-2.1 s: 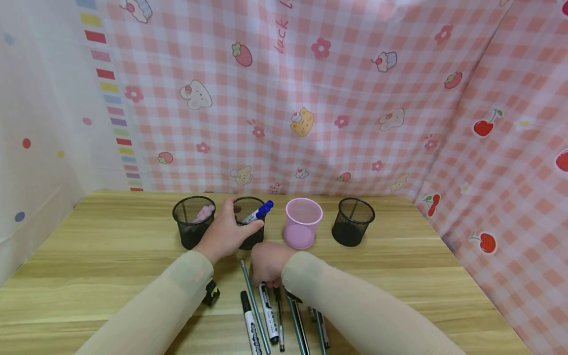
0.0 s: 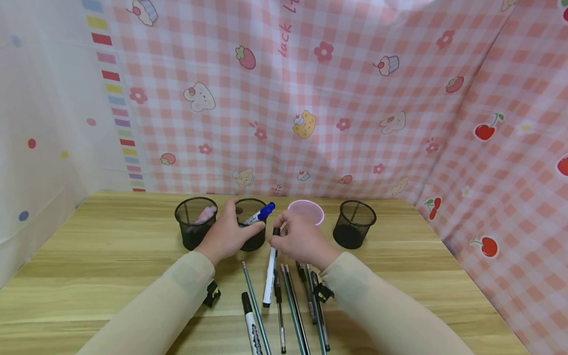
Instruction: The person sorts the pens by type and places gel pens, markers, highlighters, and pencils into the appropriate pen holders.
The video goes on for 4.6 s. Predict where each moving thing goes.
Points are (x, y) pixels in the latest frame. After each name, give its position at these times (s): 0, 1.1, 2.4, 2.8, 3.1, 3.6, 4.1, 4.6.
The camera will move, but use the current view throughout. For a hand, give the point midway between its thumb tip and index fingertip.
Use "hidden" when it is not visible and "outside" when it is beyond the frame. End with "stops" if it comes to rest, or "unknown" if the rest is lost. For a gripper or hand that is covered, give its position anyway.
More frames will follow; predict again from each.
white marker with black cap: (272, 267) (278, 213) (272, 211) (266, 214) (263, 215) (258, 218) stops
right hand: (270, 234) (297, 193) (289, 197) (285, 201) (281, 203) (276, 207) (273, 207) (271, 207)

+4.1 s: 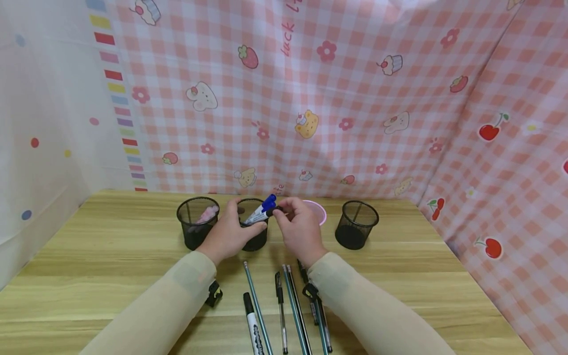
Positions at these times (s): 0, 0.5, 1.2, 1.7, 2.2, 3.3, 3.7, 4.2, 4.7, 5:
teal striped pencil: (257, 307) (257, 307) (257, 307) (257, 307) (257, 307) (257, 307) (257, 307) (264, 321) (276, 321) (274, 314)
right hand: (275, 207) (273, 207) (270, 210) (270, 213) (258, 236) (241, 287) (243, 296) (243, 300) stops

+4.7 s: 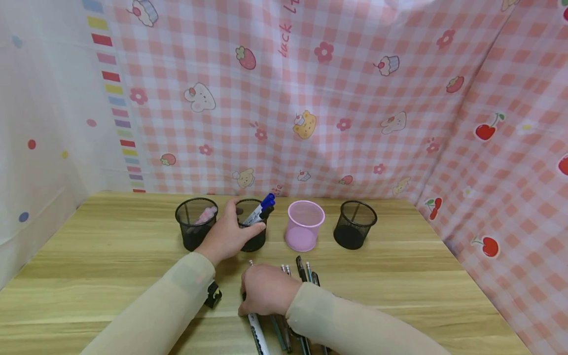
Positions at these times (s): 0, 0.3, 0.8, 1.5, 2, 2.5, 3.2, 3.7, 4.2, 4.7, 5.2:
white marker with black cap and bold lettering: (256, 328) (255, 328) (256, 328) (256, 329) (256, 329) (256, 329) (259, 295) (264, 261) (271, 232) (282, 208) (278, 208)
right hand: (245, 302) (247, 301) (245, 301) (244, 301) (244, 300) (243, 298) (254, 258) (266, 229) (282, 207) (299, 192) (295, 193)

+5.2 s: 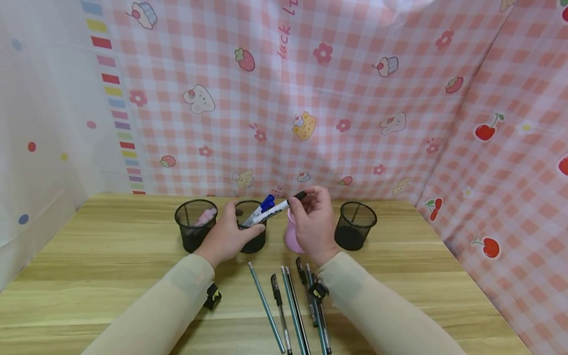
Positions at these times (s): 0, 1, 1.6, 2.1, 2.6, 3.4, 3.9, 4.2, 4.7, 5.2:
white marker with black cap and bold lettering: (278, 209) (259, 219) stops
right hand: (295, 194) (273, 209) (270, 208) (267, 209) (266, 213) (280, 204) (289, 202) (291, 205) (295, 211) (299, 213)

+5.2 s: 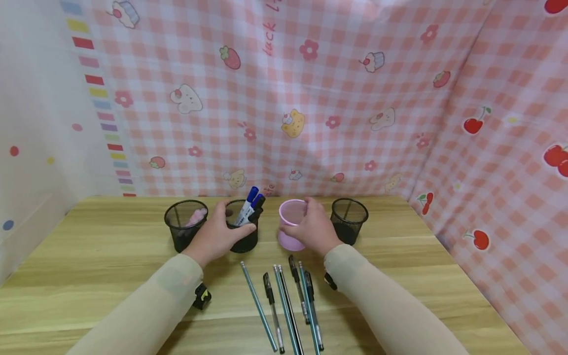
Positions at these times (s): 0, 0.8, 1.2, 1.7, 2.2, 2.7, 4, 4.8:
teal striped pencil: (258, 306) (258, 306) (258, 306) (258, 306) (258, 306) (258, 306) (256, 313) (247, 314)
left hand: (242, 208) (240, 203) (253, 236) (244, 262) (246, 267) (263, 271) (273, 283) (275, 276)

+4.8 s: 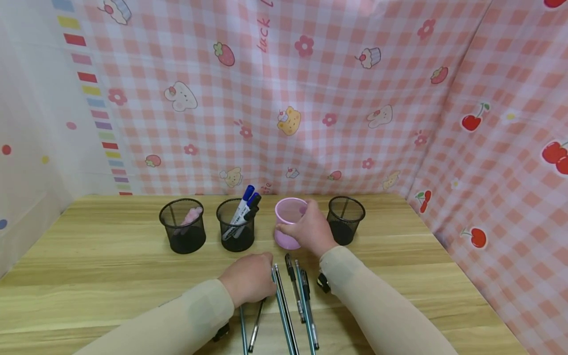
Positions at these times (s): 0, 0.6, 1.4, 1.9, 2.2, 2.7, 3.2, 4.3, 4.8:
black gel pen: (259, 313) (260, 296) (256, 265) (256, 228) (255, 210) (258, 200) (262, 203) (278, 214) (283, 217)
left hand: (271, 275) (272, 258) (258, 228) (247, 200) (242, 190) (241, 186) (247, 189) (264, 201) (270, 203)

